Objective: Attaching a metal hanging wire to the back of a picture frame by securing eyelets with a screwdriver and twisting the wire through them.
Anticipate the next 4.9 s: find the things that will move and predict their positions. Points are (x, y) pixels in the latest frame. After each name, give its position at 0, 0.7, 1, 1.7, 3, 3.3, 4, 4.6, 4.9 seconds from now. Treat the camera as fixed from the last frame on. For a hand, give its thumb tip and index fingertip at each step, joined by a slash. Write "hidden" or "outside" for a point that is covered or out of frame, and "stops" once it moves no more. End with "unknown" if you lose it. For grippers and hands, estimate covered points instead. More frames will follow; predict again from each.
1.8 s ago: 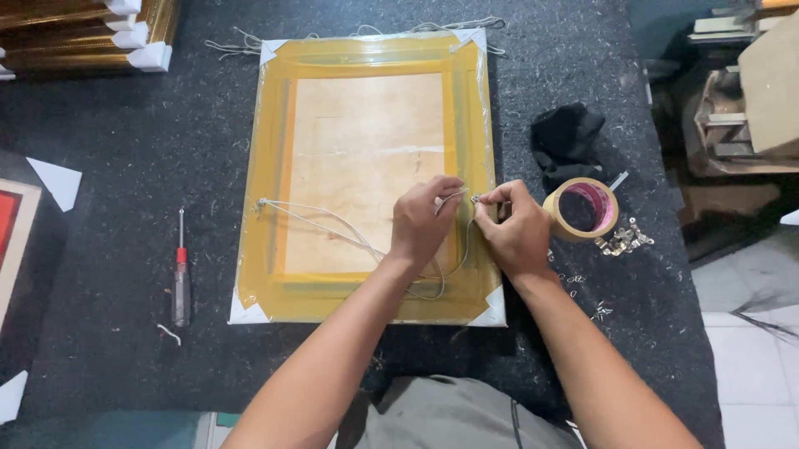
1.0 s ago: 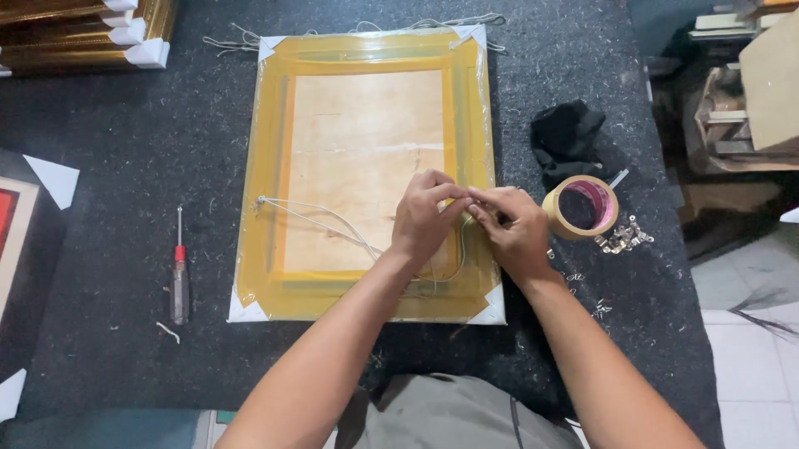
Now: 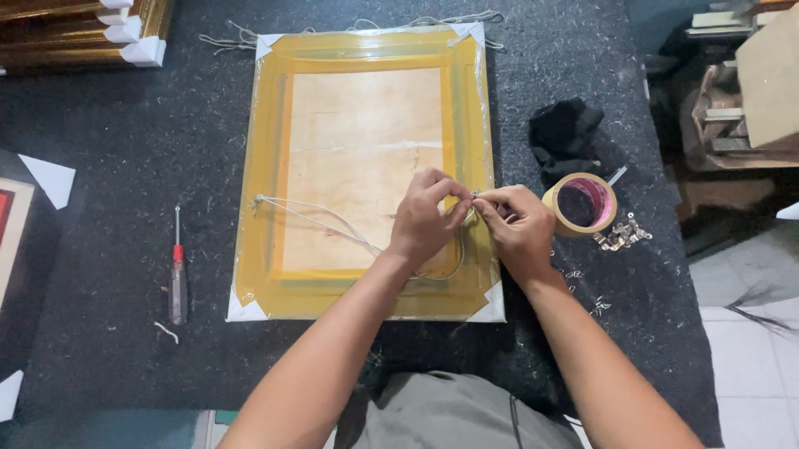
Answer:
white hanging cord: (370, 244) (371, 246) (371, 247) (372, 247) (372, 246) (364, 236) (367, 228) (357, 233) (359, 232)
left hand: (468, 204)/(467, 198) (459, 205)/(456, 201) (460, 204)/(455, 200) (469, 202)/(461, 200) (450, 190)/(458, 182) (462, 187)/(461, 190) (427, 246)/(410, 231) (412, 238)/(413, 234) (415, 236)/(415, 234)
right hand: (474, 200)/(477, 196) (480, 204)/(484, 203) (479, 205)/(485, 203) (480, 206)/(479, 197) (491, 208)/(489, 201) (519, 199)/(513, 214) (484, 220)/(474, 221) (422, 228)/(419, 217) (426, 240)/(422, 231)

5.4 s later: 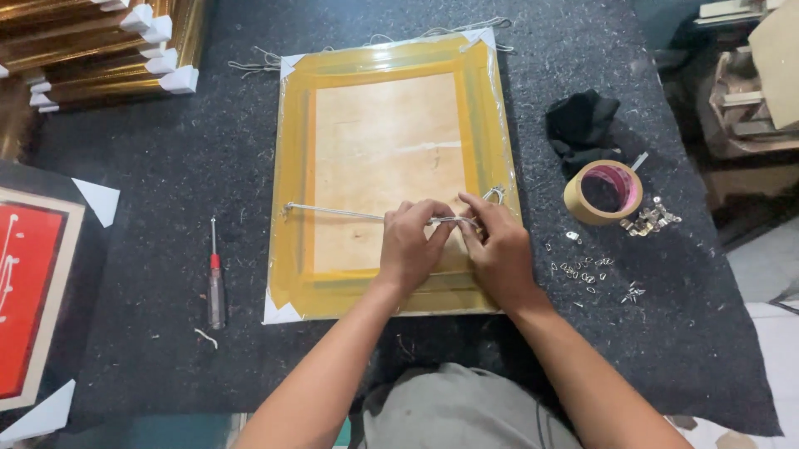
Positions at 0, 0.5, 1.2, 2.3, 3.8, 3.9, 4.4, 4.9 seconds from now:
left hand: (454, 224)/(451, 220) (455, 214)/(448, 198) (456, 211)/(445, 198) (458, 212)/(460, 208) (447, 220)/(436, 239) (445, 219)/(435, 240) (441, 228)/(444, 218) (445, 221)/(450, 215)
right hand: (459, 222)/(459, 193) (475, 231)/(462, 193) (457, 221)/(470, 199) (499, 202)/(496, 192) (564, 151)/(570, 160) (566, 150)/(575, 157) (484, 196)/(481, 209) (463, 212)/(470, 196)

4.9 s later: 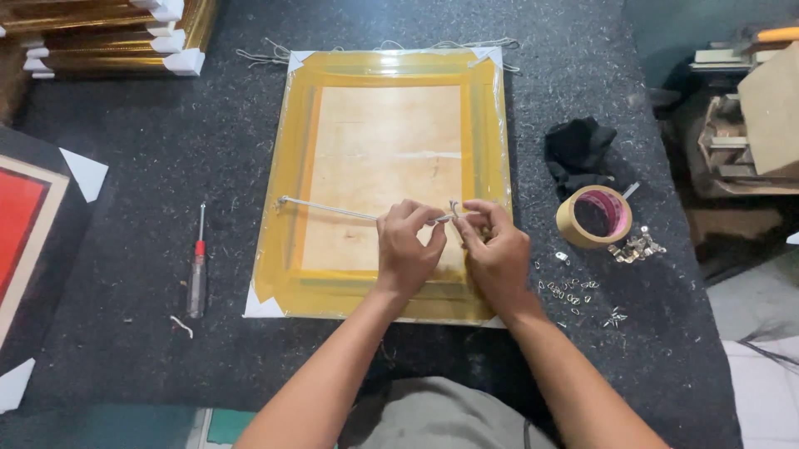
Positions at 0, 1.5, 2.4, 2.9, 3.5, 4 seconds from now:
left hand: (440, 227)/(446, 222) (443, 209)/(427, 193) (456, 210)/(454, 193) (462, 215)/(460, 206) (454, 214)/(443, 203) (447, 213)/(446, 223)
right hand: (459, 220)/(467, 205) (462, 244)/(453, 195) (463, 220)/(478, 196) (475, 219)/(482, 203) (470, 216)/(473, 209) (465, 211)/(467, 205)

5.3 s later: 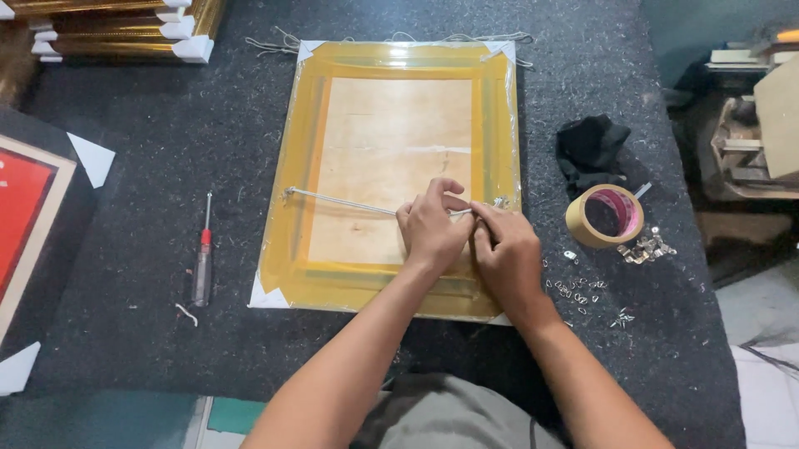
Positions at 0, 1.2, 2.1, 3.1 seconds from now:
white hanging cord: (397, 213) (398, 216) (400, 209) (367, 251)
left hand: (472, 213)/(459, 194) (481, 214)/(470, 224) (476, 210)/(461, 223) (399, 329)/(397, 254)
right hand: (477, 222)/(465, 201) (518, 208)/(528, 219) (516, 208)/(511, 194) (498, 219)/(489, 200)

